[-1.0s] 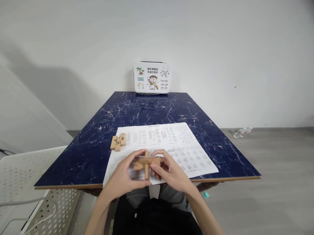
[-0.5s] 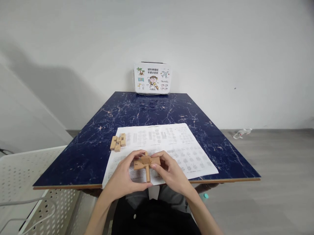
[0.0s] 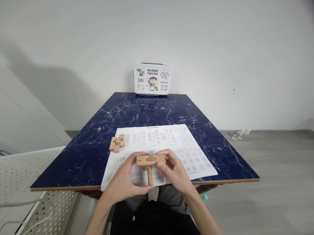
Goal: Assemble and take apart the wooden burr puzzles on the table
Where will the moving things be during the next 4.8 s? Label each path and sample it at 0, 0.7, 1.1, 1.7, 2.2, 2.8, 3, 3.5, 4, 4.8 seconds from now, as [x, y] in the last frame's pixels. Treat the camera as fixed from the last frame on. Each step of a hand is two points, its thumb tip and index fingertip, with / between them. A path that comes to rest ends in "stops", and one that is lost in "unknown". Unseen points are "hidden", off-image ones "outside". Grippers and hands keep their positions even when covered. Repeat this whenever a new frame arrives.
wooden puzzle piece with cross-shaped slot: [151, 160] [162, 151] stops
slotted wooden puzzle piece: [151, 160] [148, 162] [144, 161] [143, 162] [143, 159] [151, 150] [148, 149] [145, 145] [145, 145] [159, 137]
C-shaped notched wooden puzzle piece: [150, 172] [149, 172] [143, 168] [141, 169] [139, 169] [140, 156] [139, 156] [138, 153] [137, 153] [122, 148]
left hand: [150, 185]/[148, 156] [150, 184]/[148, 155] [145, 179]/[144, 155] [144, 180]/[142, 155] [142, 182]/[141, 154] [140, 159]/[144, 161] [139, 159]/[135, 173] [136, 157]/[132, 171] [135, 157]/[130, 172] [119, 153]/[115, 171]
right hand: [157, 163]/[156, 157] [167, 152]/[167, 151] [148, 178]/[146, 149] [146, 173]/[140, 151] [147, 168]/[141, 153] [154, 154]/[150, 149] [152, 154]/[149, 148] [150, 150]/[146, 143] [149, 150]/[147, 146] [159, 143]/[159, 145]

